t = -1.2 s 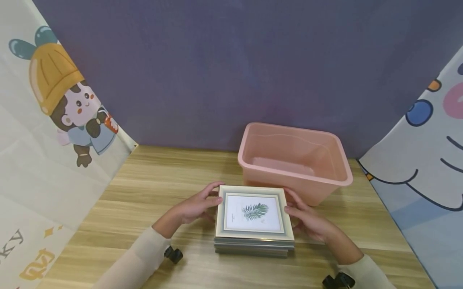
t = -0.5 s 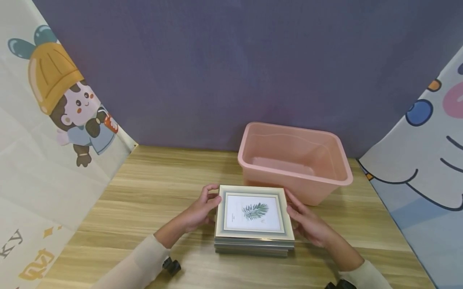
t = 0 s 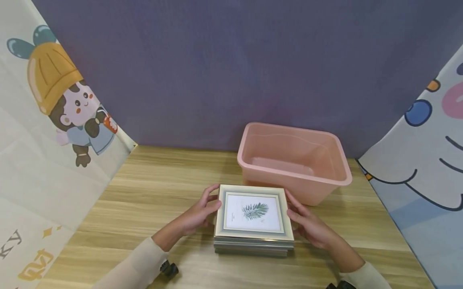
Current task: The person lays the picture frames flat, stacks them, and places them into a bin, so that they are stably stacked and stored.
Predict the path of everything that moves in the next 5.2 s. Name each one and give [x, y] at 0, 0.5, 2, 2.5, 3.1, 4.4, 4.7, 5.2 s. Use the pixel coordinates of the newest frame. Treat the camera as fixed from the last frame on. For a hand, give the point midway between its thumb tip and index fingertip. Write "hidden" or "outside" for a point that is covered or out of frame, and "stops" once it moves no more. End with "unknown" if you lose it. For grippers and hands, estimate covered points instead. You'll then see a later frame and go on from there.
stack of picture frames: [254, 218] [254, 218] [255, 215] [256, 210] [260, 191] [277, 151] [280, 143] [285, 134]
left hand: [221, 194] [220, 195] [217, 187] [215, 178] [213, 158] [228, 112] [234, 105] [244, 98]
right hand: [289, 200] [289, 200] [295, 195] [299, 187] [309, 165] [329, 124] [330, 117] [332, 108]

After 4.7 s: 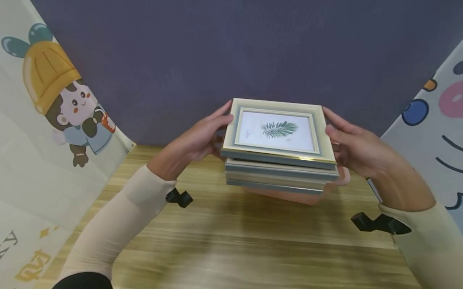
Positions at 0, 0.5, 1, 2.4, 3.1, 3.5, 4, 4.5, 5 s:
stack of picture frames: [279, 143] [284, 133] [293, 129] [294, 143] [294, 147] [291, 150] [289, 151] stops
left hand: [234, 105] [243, 98] [256, 94] [265, 116] [265, 125] [263, 128] [264, 129] [264, 127] [267, 115]
right hand: [329, 116] [331, 108] [337, 105] [330, 128] [320, 133] [311, 140] [306, 144] [305, 141] [310, 133]

